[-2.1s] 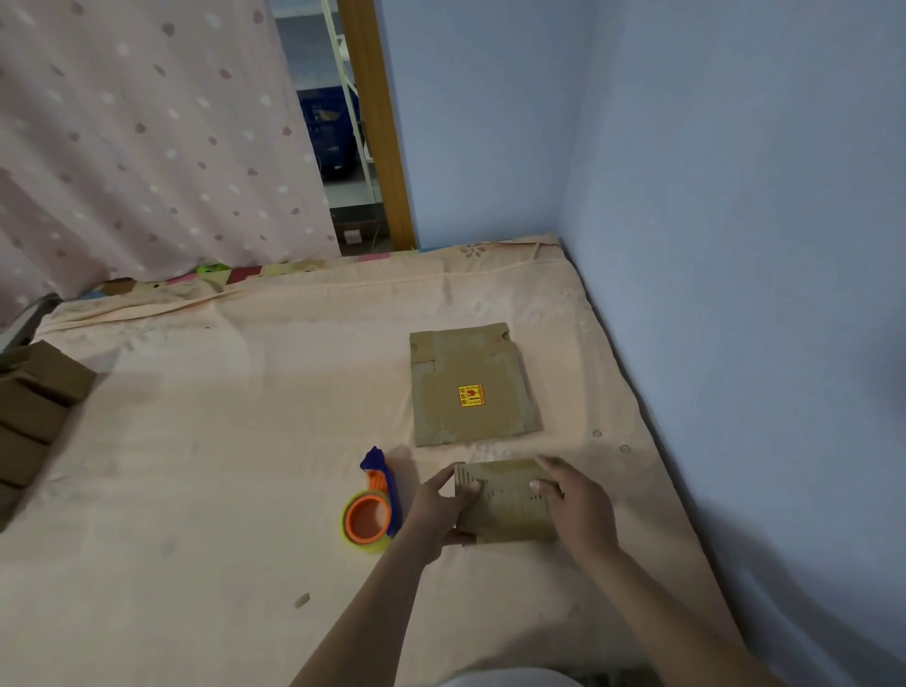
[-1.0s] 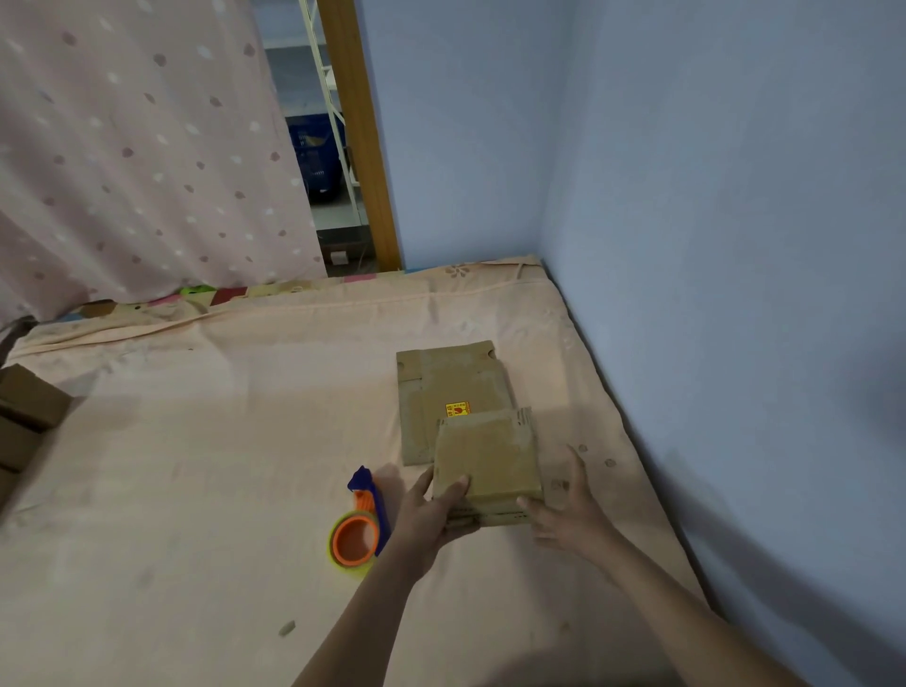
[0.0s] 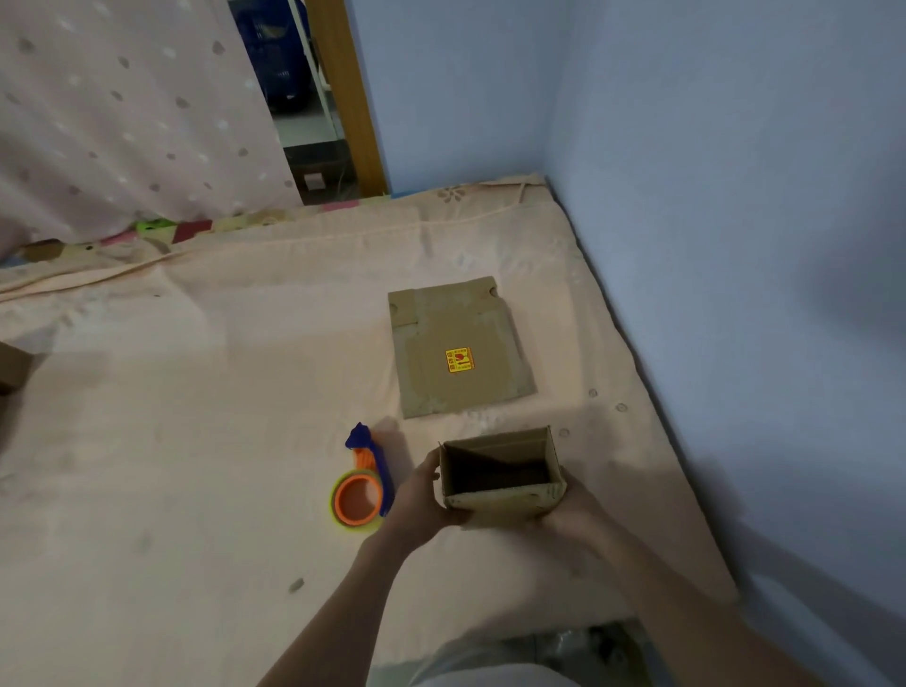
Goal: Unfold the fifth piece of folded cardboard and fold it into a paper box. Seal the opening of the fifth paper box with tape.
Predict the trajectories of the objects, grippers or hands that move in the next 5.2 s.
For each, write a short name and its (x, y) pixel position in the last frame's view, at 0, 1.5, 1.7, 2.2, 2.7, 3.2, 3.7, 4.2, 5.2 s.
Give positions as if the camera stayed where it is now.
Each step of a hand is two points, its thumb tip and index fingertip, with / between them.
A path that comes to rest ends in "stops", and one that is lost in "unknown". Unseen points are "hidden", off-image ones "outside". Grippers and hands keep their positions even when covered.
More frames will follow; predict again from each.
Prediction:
small brown cardboard box: (501, 479) (525, 516) (524, 510) (527, 501) (520, 507) (512, 514) (510, 511) (488, 516) (492, 533)
blue and orange tape dispenser: (362, 482) (362, 482) (362, 482) (362, 482) (362, 482) (362, 482) (362, 482) (361, 475) (477, 458)
left hand: (474, 516)/(449, 447) (461, 485)/(458, 474) (458, 491)/(456, 479) (476, 487)/(460, 478) (466, 472)/(454, 478) (476, 480)/(464, 460) (476, 478)/(462, 461) (385, 489)/(380, 500) (476, 488)/(454, 451)
right hand: (518, 504)/(522, 469) (560, 474)/(573, 455) (555, 472)/(566, 463) (546, 444)/(542, 440) (525, 487)/(533, 450) (526, 490)/(541, 459) (491, 506)/(502, 450) (488, 509)/(499, 454) (488, 500)/(492, 452)

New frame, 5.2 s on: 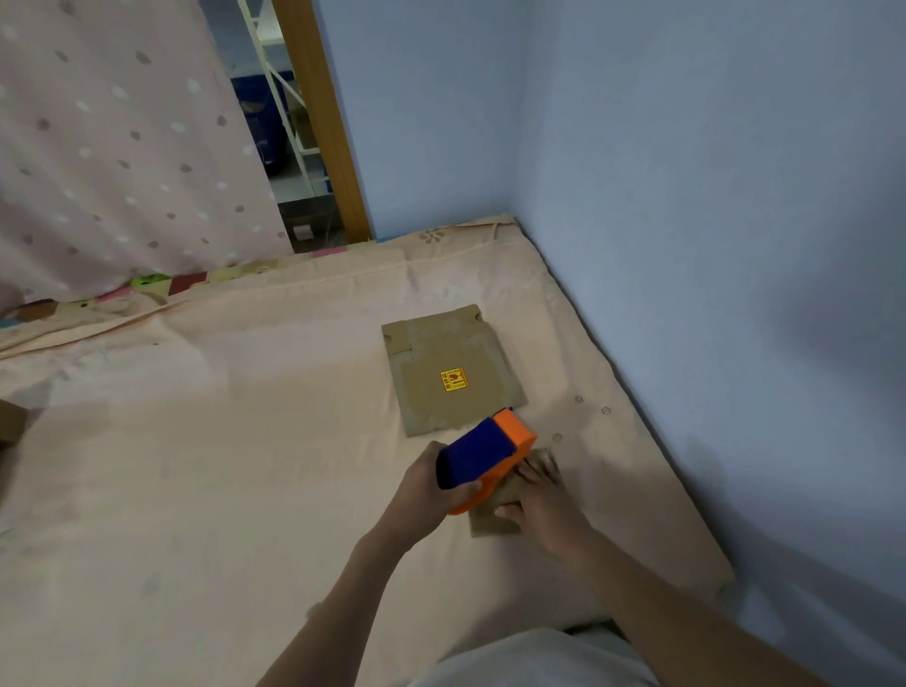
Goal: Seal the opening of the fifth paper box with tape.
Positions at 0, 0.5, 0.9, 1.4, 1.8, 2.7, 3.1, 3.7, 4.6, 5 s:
small brown cardboard box: (507, 499) (539, 497) stops
blue and orange tape dispenser: (481, 458) (487, 464) (493, 469) (500, 475) (501, 480) (476, 484) (461, 490) (467, 489) (475, 487) (475, 487)
left hand: (484, 482)/(460, 452) (486, 491)/(468, 457) (488, 498)/(475, 462) (487, 495)/(494, 455) (482, 506)/(493, 462) (457, 509)/(470, 469) (437, 515)/(455, 478) (449, 509)/(466, 471) (457, 504)/(475, 470) (460, 505)/(475, 470)
right hand: (494, 499)/(493, 456) (554, 442)/(544, 447) (537, 452)/(527, 452) (548, 467)/(546, 468) (556, 477)/(550, 478) (550, 472)/(551, 474) (560, 473)/(560, 481) (568, 472)/(569, 479) stops

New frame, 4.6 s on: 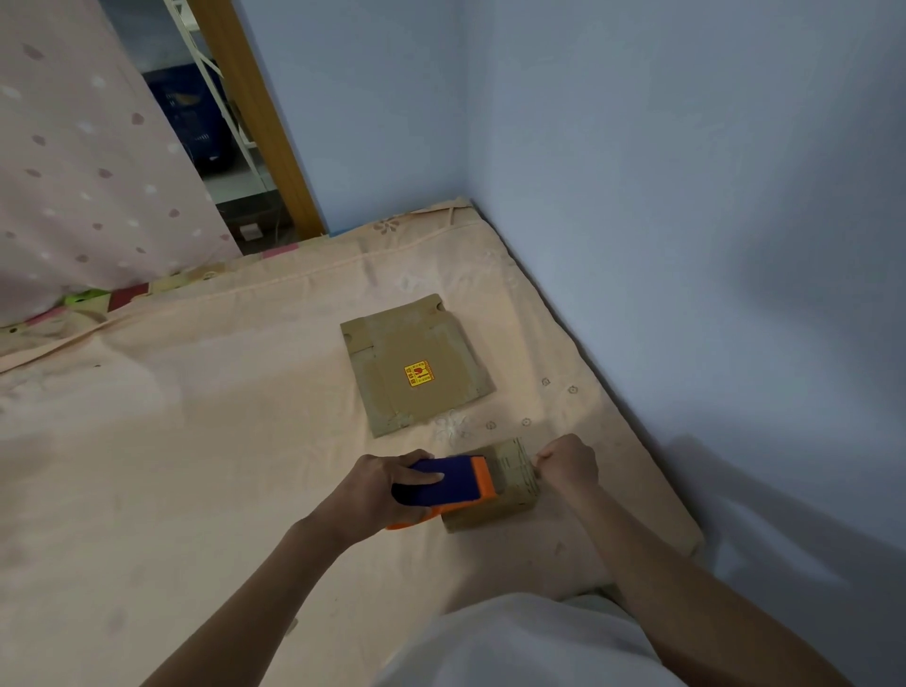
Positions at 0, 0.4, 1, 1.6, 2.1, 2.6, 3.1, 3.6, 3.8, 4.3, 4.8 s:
small brown cardboard box: (498, 486) (498, 486) (498, 486) (482, 489) (466, 489) (460, 499) (463, 506) (455, 507) (450, 504) (455, 496) (452, 483)
blue and orange tape dispenser: (442, 486) (441, 485) (441, 486) (441, 487) (399, 492) stops
left hand: (425, 505)/(440, 468) (427, 506)/(441, 468) (425, 508)/(441, 468) (424, 508)/(441, 468) (385, 513)/(404, 476) (385, 508)/(403, 474) (387, 512)/(405, 477) (388, 513)/(404, 476) (382, 516)/(399, 480) (382, 516)/(400, 480) (379, 525)/(398, 486)
right hand: (536, 459)/(538, 468) (543, 461)/(543, 467) (540, 471)/(540, 478) (513, 456)/(523, 473) (514, 461)/(525, 468) (467, 494)/(459, 469) (508, 496)/(503, 487) (466, 511)/(470, 459) (464, 512)/(459, 474) (460, 513)/(460, 482) (459, 506)/(457, 469)

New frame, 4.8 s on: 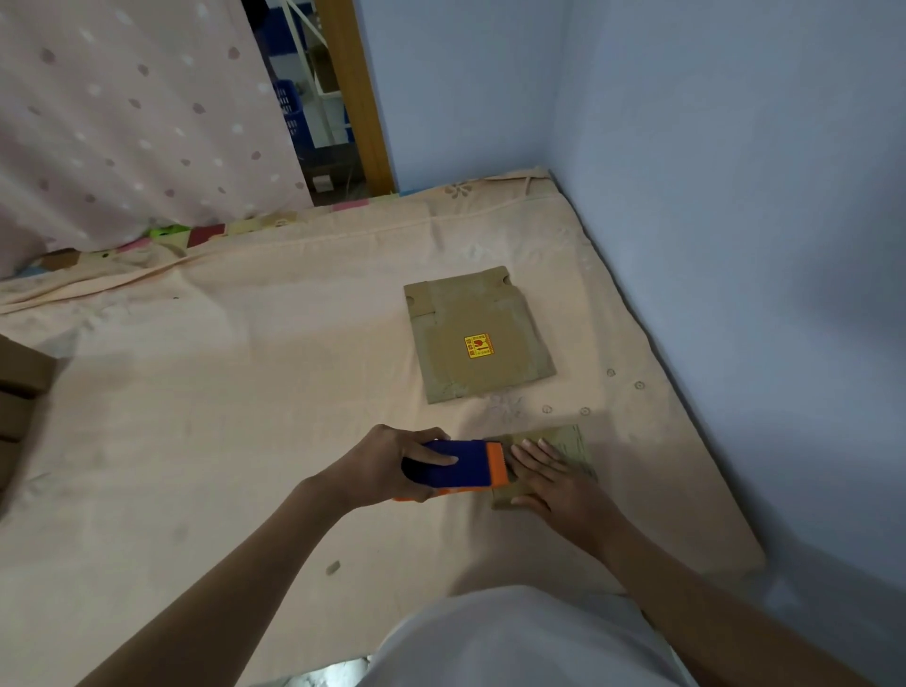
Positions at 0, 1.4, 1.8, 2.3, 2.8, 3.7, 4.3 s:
blue and orange tape dispenser: (453, 466) (399, 491) (391, 469) (413, 497) stops
left hand: (434, 491)/(456, 456) (413, 478)/(421, 461) (383, 544)/(405, 499) (455, 511)/(462, 484) (493, 469)/(501, 470) (499, 472)/(507, 485) (500, 449)/(492, 487)
right hand: (512, 485)/(513, 448) (512, 482)/(510, 454) (509, 481)/(511, 452) (514, 494)/(511, 467) (529, 485)/(506, 443) (570, 453)/(599, 467) (567, 445)/(593, 461)

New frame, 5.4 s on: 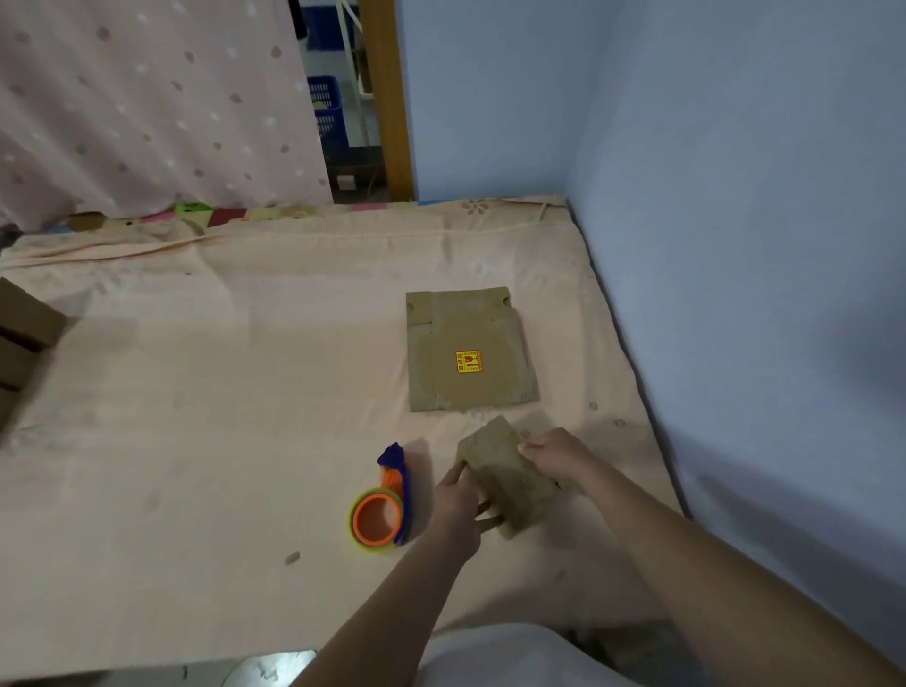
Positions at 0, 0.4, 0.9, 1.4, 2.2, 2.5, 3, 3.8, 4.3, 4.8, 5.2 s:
small brown cardboard box: (505, 475) (495, 471) (500, 471) (496, 471) (492, 473) (492, 473) (486, 472) (483, 482) stops
blue and orange tape dispenser: (382, 501) (382, 501) (382, 501) (382, 501) (391, 492) (384, 491) (396, 452) (403, 441) (425, 460) (454, 493) (457, 532)
left hand: (478, 470)/(474, 458) (470, 457)/(474, 438) (466, 464)/(469, 458) (468, 479)/(469, 464) (406, 492)/(393, 493) (396, 509)/(391, 510) (402, 484)/(381, 464) (391, 477)/(393, 407) (403, 504)/(416, 424) (438, 529)/(452, 461) (441, 565)/(453, 505)
right hand: (519, 443)/(526, 453) (531, 468)/(517, 473) (517, 457)/(513, 460) (495, 476)/(508, 464) (494, 477)/(501, 473) (490, 475)/(499, 468) (490, 469)/(511, 459) (491, 431)/(487, 432) (491, 439)/(477, 436) (513, 479)/(499, 467) (514, 516)/(507, 507)

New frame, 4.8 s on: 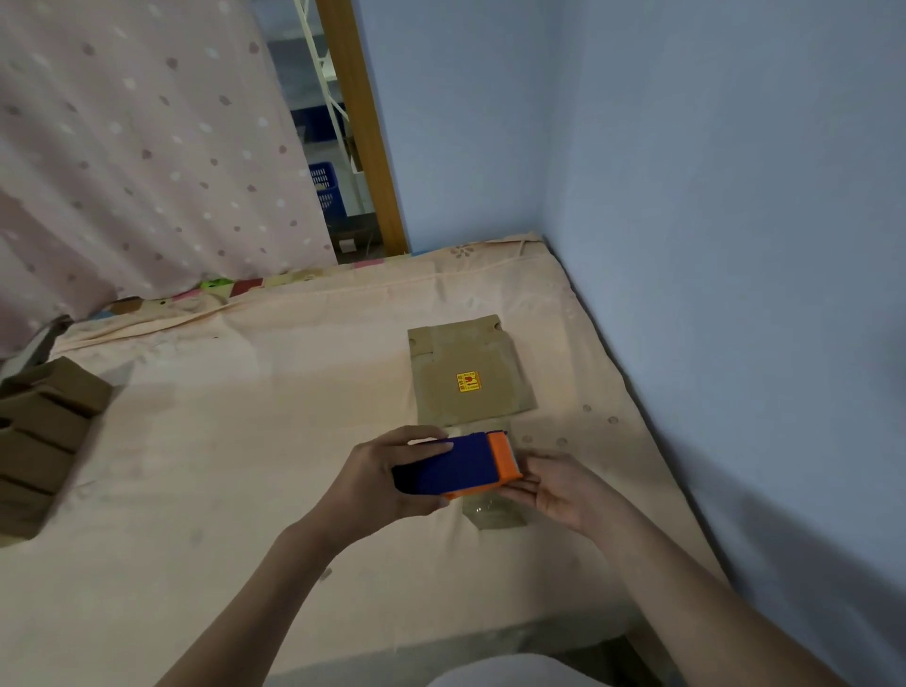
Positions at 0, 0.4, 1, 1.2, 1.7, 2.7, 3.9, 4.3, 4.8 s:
small brown cardboard box: (494, 500) (494, 500) (494, 500) (494, 500) (494, 500) (494, 500) (494, 500) (494, 500) (489, 467)
blue and orange tape dispenser: (454, 466) (463, 504) (427, 499) (399, 490) (407, 481) (406, 501) (430, 504) stops
left hand: (444, 496)/(450, 440) (451, 531)/(456, 480) (412, 523)/(423, 477) (384, 515)/(397, 471) (385, 514)/(406, 464) (379, 524)/(409, 486) (401, 523)/(435, 490) stops
right hand: (509, 462)/(496, 455) (517, 499)/(510, 491) (511, 496)/(511, 498) (529, 489)/(525, 493) (530, 481)/(532, 483) (524, 488)/(525, 502) (538, 498)/(535, 507) (539, 497)/(553, 494) (532, 497)/(535, 499)

